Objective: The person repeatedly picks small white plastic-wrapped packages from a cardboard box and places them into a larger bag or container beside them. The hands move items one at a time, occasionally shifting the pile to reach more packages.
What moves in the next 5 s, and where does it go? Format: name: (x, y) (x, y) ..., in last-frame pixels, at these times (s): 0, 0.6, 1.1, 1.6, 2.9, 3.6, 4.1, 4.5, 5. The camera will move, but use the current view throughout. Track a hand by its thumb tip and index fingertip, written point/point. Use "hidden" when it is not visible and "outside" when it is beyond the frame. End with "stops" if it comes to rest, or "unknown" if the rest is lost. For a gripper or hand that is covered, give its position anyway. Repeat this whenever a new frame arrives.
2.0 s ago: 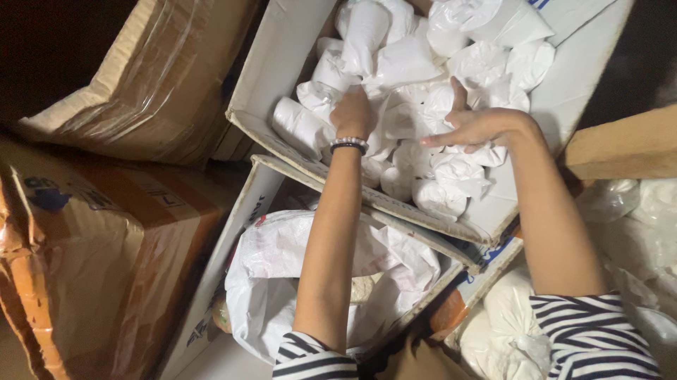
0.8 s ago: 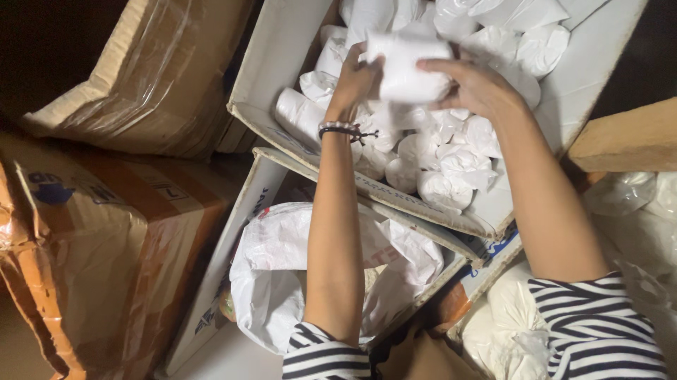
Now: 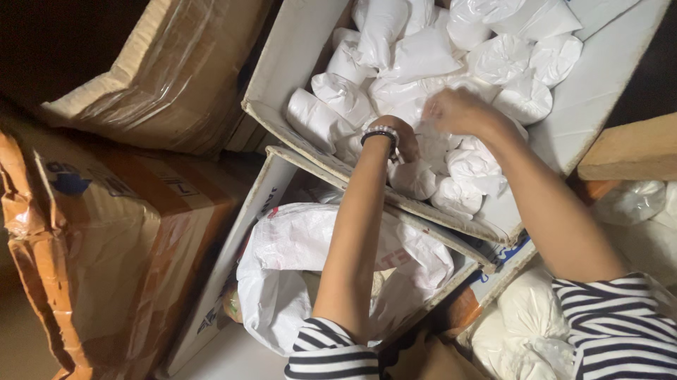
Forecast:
white plastic-wrapped package: (428, 137) (422, 137) (436, 153) (442, 157) stops
white plastic-wrapped package: (540, 17) (540, 17) (540, 17) (540, 17) (528, 15) (514, 16) (457, 48) (458, 89) (457, 96)
left hand: (412, 163)/(407, 163) (408, 165)/(403, 143) (424, 131)/(411, 143) (430, 144)/(421, 143) (469, 144)/(454, 114) (466, 130)/(453, 109) (471, 129)/(446, 112) (470, 130)/(454, 107) (469, 132)/(457, 110)
right hand: (430, 139)/(431, 126) (417, 126)/(412, 108) (431, 143)/(435, 140) (456, 118)/(439, 97) (514, 25)/(530, 7) (505, 29)/(508, 3) (471, 44)/(486, 19) (456, 98)/(458, 78) (462, 101)/(464, 89)

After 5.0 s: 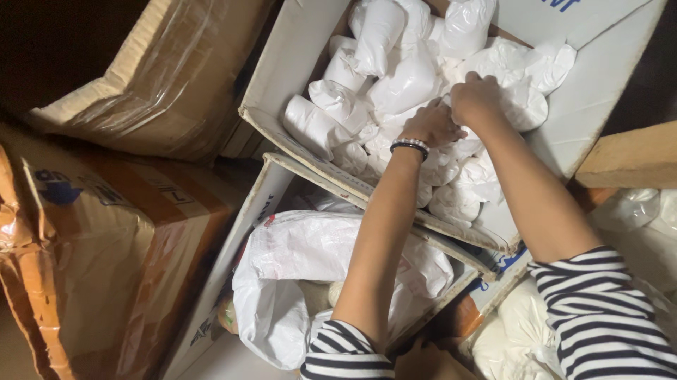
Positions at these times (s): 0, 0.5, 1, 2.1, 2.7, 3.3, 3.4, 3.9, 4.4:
white plastic-wrapped package: (467, 26) (467, 26) (467, 26) (491, 56) (464, 204) (469, 210) stops
white plastic-wrapped package: (340, 104) (340, 104) (340, 104) (340, 104) (340, 104) (337, 103) (340, 105) (346, 103) (449, 93)
left hand: (465, 139)/(452, 117) (464, 136)/(461, 131) (464, 135)/(446, 98) (453, 109)/(454, 95) (451, 110)/(453, 100) (349, 93)/(326, 82) (340, 94)/(319, 84) (356, 87)/(351, 85) (415, 61)/(421, 70)
right hand: (457, 108)/(458, 96) (459, 57)/(490, 14) (443, 64)/(477, 24) (501, 73)/(513, 38) (477, 233)/(472, 198) (455, 160)/(459, 135) (448, 150)/(453, 128) (444, 119)/(448, 110) (447, 126)/(465, 68)

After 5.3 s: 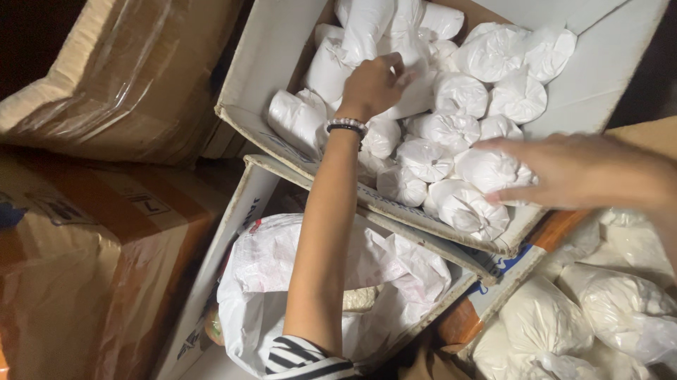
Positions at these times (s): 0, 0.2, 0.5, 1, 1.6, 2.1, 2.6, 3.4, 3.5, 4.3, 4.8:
white plastic-wrapped package: (297, 119) (297, 119) (297, 119) (319, 127) (367, 125) (473, 92) (542, 114) (516, 138) (519, 130) (521, 140) (521, 140)
left hand: (409, 77)/(397, 77) (386, 66)/(376, 64) (354, 87)/(337, 68) (303, 104)/(292, 104) (365, 108)/(353, 99) (480, 70)/(466, 56) (529, 77)/(523, 78) (494, 92)/(497, 104) (494, 100)/(496, 102) (497, 105)/(491, 108) (486, 121)/(474, 105)
right hand: (507, 184)/(493, 149) (479, 122)/(479, 111) (469, 142)/(465, 136) (457, 140)/(459, 129) (443, 110)/(444, 97) (430, 125)/(486, 37) (518, 116)/(536, 74) (504, 149)/(495, 131) (500, 123)/(496, 110) (496, 102)/(520, 86) (422, 72)/(428, 54)

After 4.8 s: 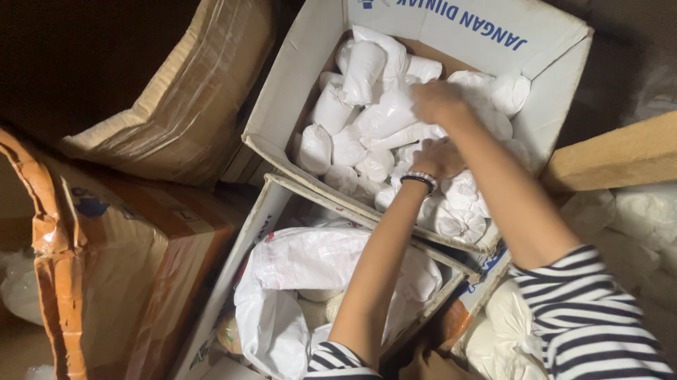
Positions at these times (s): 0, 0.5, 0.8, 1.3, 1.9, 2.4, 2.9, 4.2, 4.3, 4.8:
white plastic-wrapped package: (363, 72) (363, 72) (363, 72) (369, 94) (402, 74) (458, 86) (498, 125) stops
white plastic-wrapped package: (388, 112) (388, 112) (388, 112) (388, 112) (388, 112) (388, 112) (388, 112) (400, 105) stops
left hand: (469, 151)/(458, 138) (405, 147)/(385, 138) (381, 116)/(365, 118) (352, 106)/(372, 107) (385, 79)/(402, 72) (439, 89)/(437, 108) (475, 137)/(482, 107) (382, 99)/(382, 98) (382, 100)/(382, 98) (387, 104)/(382, 106)
right hand: (411, 110)/(415, 95) (377, 103)/(372, 78) (354, 86)/(361, 65) (372, 108)/(375, 104) (403, 77)/(415, 67) (459, 85)/(476, 51) (498, 139)/(488, 104) (400, 95)/(412, 88) (395, 102)/(413, 88) (387, 97)/(403, 89)

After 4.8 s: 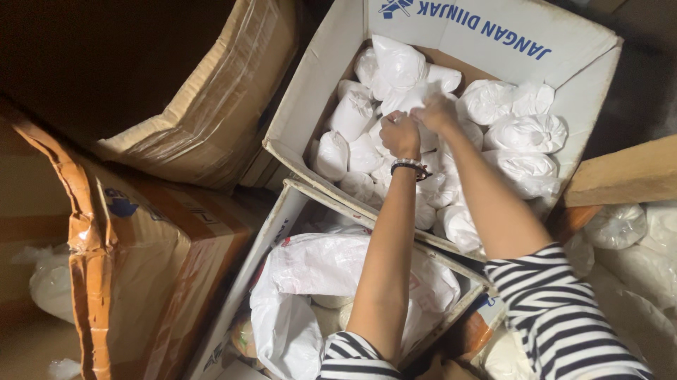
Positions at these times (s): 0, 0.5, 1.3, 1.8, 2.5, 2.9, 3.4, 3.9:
white plastic-wrapped package: (418, 112) (450, 108) (541, 67) (531, 92) (541, 108) (547, 100) stops
white plastic-wrapped package: (332, 155) (332, 155) (332, 155) (332, 155) (332, 155) (332, 155) (327, 151) (348, 149)
left hand: (404, 113)/(398, 114) (426, 87)/(432, 113) (479, 88)/(496, 94) (500, 121)/(496, 112) (494, 133)/(487, 123) (481, 125)/(477, 115) (352, 124)/(348, 113) (342, 134)/(332, 129)
right hand: (404, 105)/(420, 98) (457, 81)/(462, 75) (538, 85)/(547, 46) (524, 91)/(537, 64) (502, 91)/(540, 71) (483, 58)/(511, 40) (370, 120)/(378, 106) (344, 164)/(344, 144)

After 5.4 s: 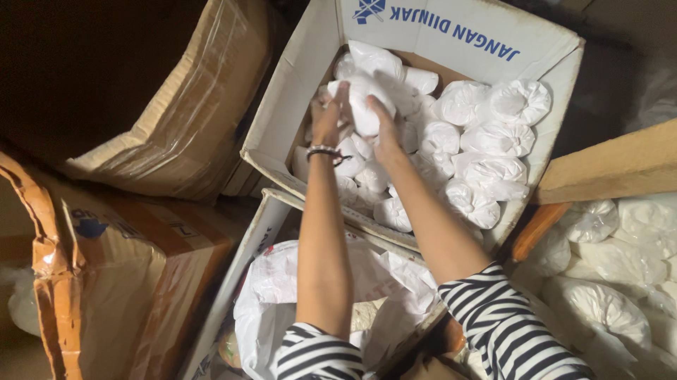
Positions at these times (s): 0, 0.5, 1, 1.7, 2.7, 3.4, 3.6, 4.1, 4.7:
white plastic-wrapped package: (364, 102) (375, 80) (454, 55) (520, 37) (529, 91) (541, 62) stops
left hand: (349, 80)/(349, 89) (363, 76)/(373, 71) (429, 86)/(426, 72) (482, 145)/(479, 109) (442, 111)/(440, 102) (428, 100)/(428, 95) (387, 112)/(385, 106) (357, 132)/(354, 119) (365, 130)/(367, 119)
right hand: (367, 87)/(369, 84) (374, 73)/(404, 71) (452, 61)/(477, 20) (521, 40)/(514, 17) (483, 70)/(503, 40) (473, 91)/(493, 70) (469, 83)/(492, 74) (383, 147)/(383, 144) (364, 184)/(368, 177)

